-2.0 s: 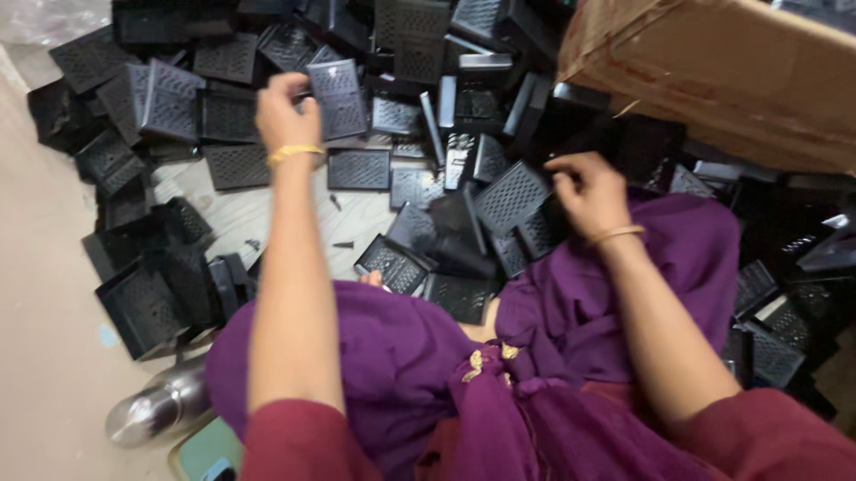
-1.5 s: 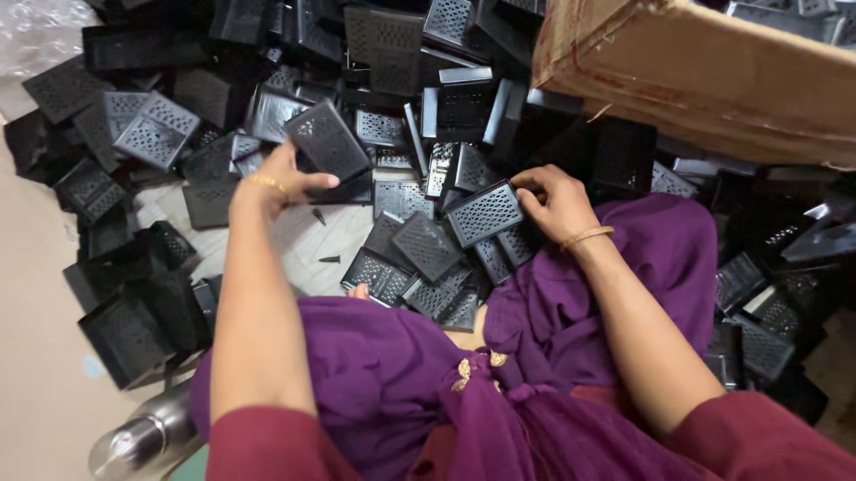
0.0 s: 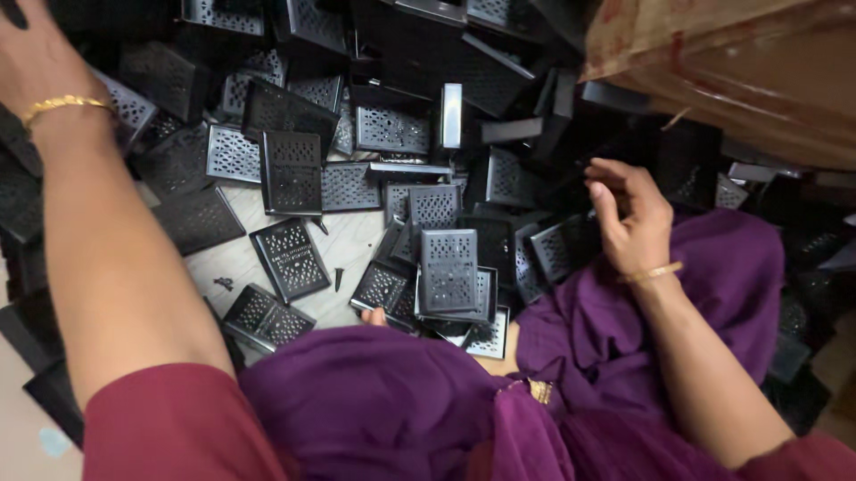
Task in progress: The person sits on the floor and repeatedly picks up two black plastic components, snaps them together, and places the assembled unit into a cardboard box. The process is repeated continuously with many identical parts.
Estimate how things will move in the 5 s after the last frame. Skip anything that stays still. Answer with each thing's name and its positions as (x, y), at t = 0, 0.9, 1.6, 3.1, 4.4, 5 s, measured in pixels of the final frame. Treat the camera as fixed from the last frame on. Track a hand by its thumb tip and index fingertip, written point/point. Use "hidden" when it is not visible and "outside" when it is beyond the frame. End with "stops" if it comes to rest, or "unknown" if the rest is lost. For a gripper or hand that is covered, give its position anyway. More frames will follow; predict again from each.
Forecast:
black plastic tray half: hidden hidden hidden (458, 286) (488, 282) (504, 289)
black perforated plastic cover: hidden hidden hidden (499, 264) (537, 286) (540, 290)
right hand: (595, 185)/(599, 163) (583, 177)/(578, 161) (551, 170)/(550, 155) (479, 302)/(507, 235) (516, 326)/(532, 249) (519, 336)/(538, 257)

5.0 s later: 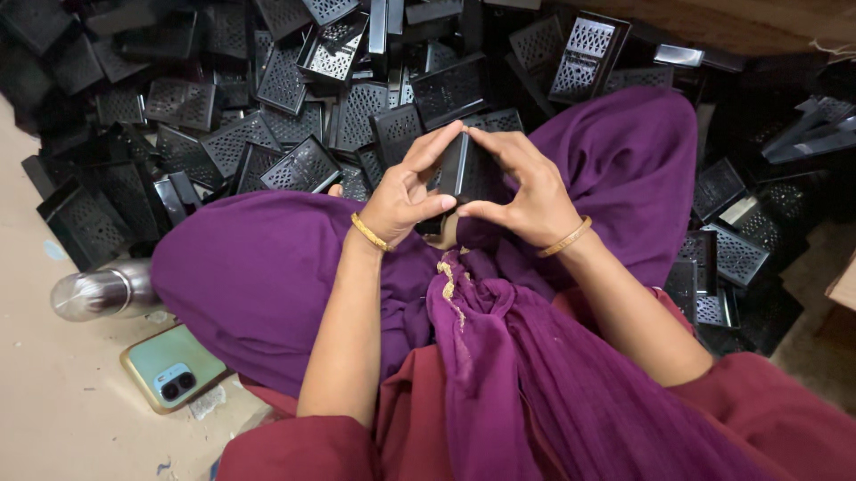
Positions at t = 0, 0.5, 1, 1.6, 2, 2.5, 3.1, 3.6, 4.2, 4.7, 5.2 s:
black plastic tray half: (361, 116) (361, 116) (340, 131) (339, 121) (311, 153) (284, 150) (303, 153) (352, 151) (421, 188) (441, 163) (430, 159)
black perforated plastic cover: hidden hidden hidden hidden hidden hidden hidden (460, 135) (450, 162) (464, 165) (440, 149)
left hand: (452, 207)/(455, 129) (410, 145)/(429, 143) (399, 140)/(371, 102) (305, 126)/(288, 98) (243, 135)/(285, 101) (212, 151)/(248, 98) (233, 148)/(267, 106) (300, 122)/(340, 96) (404, 139)/(438, 117) (454, 201)/(454, 120) (381, 132)/(402, 124)
right hand: (462, 215)/(473, 132) (481, 186)/(476, 151) outside (454, 156)/(440, 128) (471, 129)/(462, 101) (459, 204)/(441, 182) (359, 143)/(375, 101) (488, 117)/(483, 101) (442, 198)/(452, 134) (461, 205)/(466, 126) (455, 192)/(458, 133)

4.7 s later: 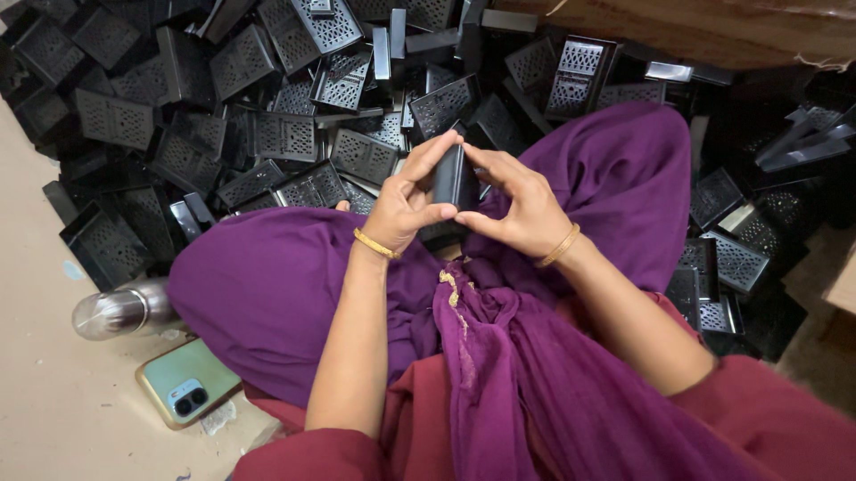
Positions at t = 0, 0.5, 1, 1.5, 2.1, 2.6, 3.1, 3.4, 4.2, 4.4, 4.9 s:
black plastic tray half: (445, 180) (434, 177) (624, 16) hidden hidden hidden hidden hidden hidden hidden hidden
black perforated plastic cover: (465, 180) (442, 166) (628, 13) hidden hidden hidden hidden hidden hidden hidden hidden
black plastic tray half: hidden (432, 215) (432, 215) (430, 193) (423, 190) (431, 196) (428, 160) (440, 169) (448, 176) (649, 1) hidden
black perforated plastic cover: hidden hidden (465, 160) (465, 160) (482, 149) (445, 167) (468, 158) (472, 170) (451, 171) (649, 3) hidden
left hand: (457, 216)/(454, 138) (385, 151)/(404, 143) (408, 155)/(406, 137) (435, 192)/(413, 163) (377, 150)/(409, 146) (424, 182)/(428, 136) (441, 197)/(428, 123) (451, 208)/(443, 130) (399, 158)/(420, 154) (370, 142)/(367, 127) (362, 145)/(352, 134)
right hand: (464, 219)/(466, 144) (458, 207)/(459, 151) (589, 34)/(623, 23) outside (470, 124)/(477, 93) (435, 183)/(447, 120) (460, 199)/(462, 118) (462, 210)/(459, 133) (478, 188)/(470, 155) (569, 85)/(565, 44) (486, 141)/(481, 123)

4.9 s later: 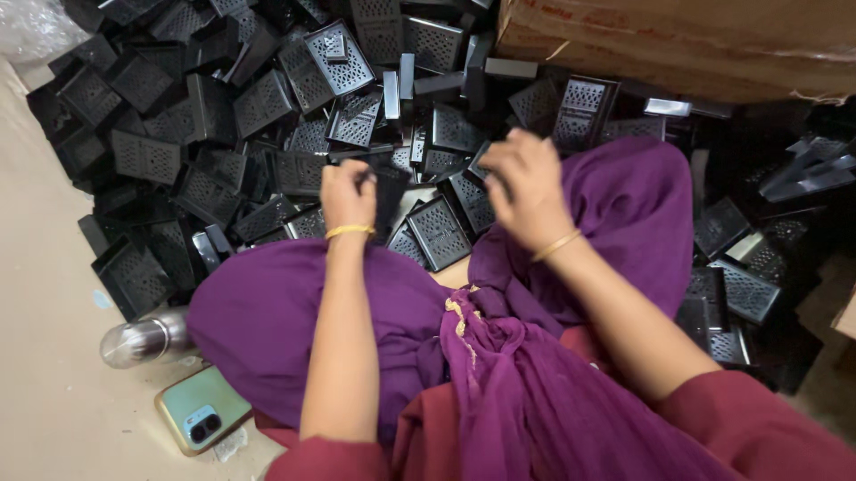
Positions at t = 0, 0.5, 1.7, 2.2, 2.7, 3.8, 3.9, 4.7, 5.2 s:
black plastic tray half: (381, 194) (298, 180) (371, 209) (395, 223) (406, 218) (411, 249) (409, 252) outside hidden
black perforated plastic cover: (340, 59) (340, 59) (342, 62) (419, 195) (429, 209) (421, 247) (420, 250) outside hidden
black plastic tray half: hidden hidden hidden (357, 113) (357, 113) (357, 113) (357, 113) (357, 113) (352, 150)
left hand: (371, 178)/(362, 167) (272, 188)/(268, 147) (327, 182)/(354, 171) (361, 170)/(400, 155) (372, 179)/(407, 154) (386, 185)/(413, 213) (379, 187)/(405, 215) (392, 155)/(358, 133) (378, 197)/(368, 189)
right hand: (489, 177)/(484, 160) (455, 244)/(448, 229) (361, 103)/(355, 73) (427, 215)/(433, 170) (423, 233)/(439, 184) (421, 265)/(425, 237) (417, 269)/(422, 239) outside (466, 164)/(462, 147)

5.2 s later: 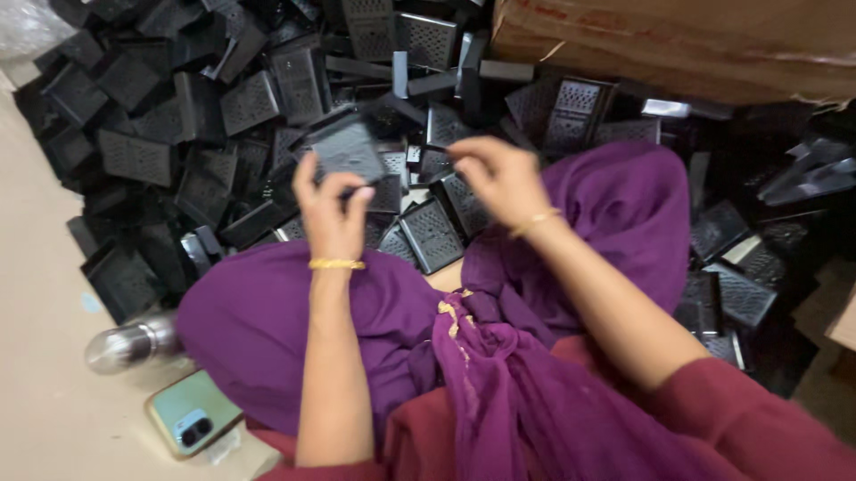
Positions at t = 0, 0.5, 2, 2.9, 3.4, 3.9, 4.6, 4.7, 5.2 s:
black plastic tray half: (345, 150) (367, 170) (390, 202) (417, 218) (425, 172) hidden hidden hidden hidden
black perforated plastic cover: hidden (403, 118) (426, 213) (424, 210) (429, 166) hidden hidden hidden hidden
black plastic tray half: hidden hidden hidden (251, 167) (251, 167) (251, 167) (326, 193) (347, 204) (392, 211)
black perforated plastic cover: (493, 170) (493, 170) (493, 170) (493, 170) (493, 170) (493, 170) (471, 169) (467, 160) (405, 210)
left hand: (371, 196)/(362, 189) (325, 182)/(319, 160) (363, 188)/(390, 156) (383, 182)/(399, 169) (370, 156)/(386, 150) (288, 203)/(273, 166) (272, 163)/(293, 138) (275, 174)/(317, 142) (347, 167)/(387, 153)
right hand: (460, 164)/(456, 147) (416, 158)/(413, 122) (409, 238)/(422, 171) (418, 238)/(429, 185) (471, 190)/(457, 156) (626, 73)/(624, 39) (480, 202)/(479, 149) (466, 203)/(470, 147) (401, 241)/(407, 184)

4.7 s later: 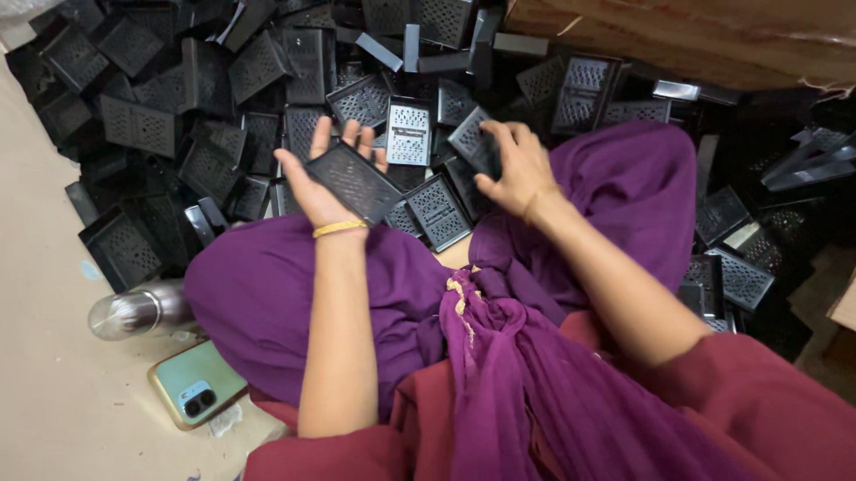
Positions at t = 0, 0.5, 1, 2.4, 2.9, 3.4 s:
black plastic tray half: (353, 183) (398, 193) (409, 194) (400, 168) (415, 156) (420, 146)
black perforated plastic cover: (476, 142) (413, 189) (426, 195) (409, 165) (420, 151) (425, 140)
left hand: (282, 148)/(325, 117) (354, 145)/(394, 134) (375, 148)/(409, 136) (360, 137)/(385, 128) (383, 142)/(395, 119) (387, 141)/(385, 119)
right hand: (473, 185)/(479, 129) (409, 221)/(416, 163) (419, 211)/(424, 163) (423, 194)/(427, 154) (437, 187)/(437, 144) (433, 185)/(442, 135)

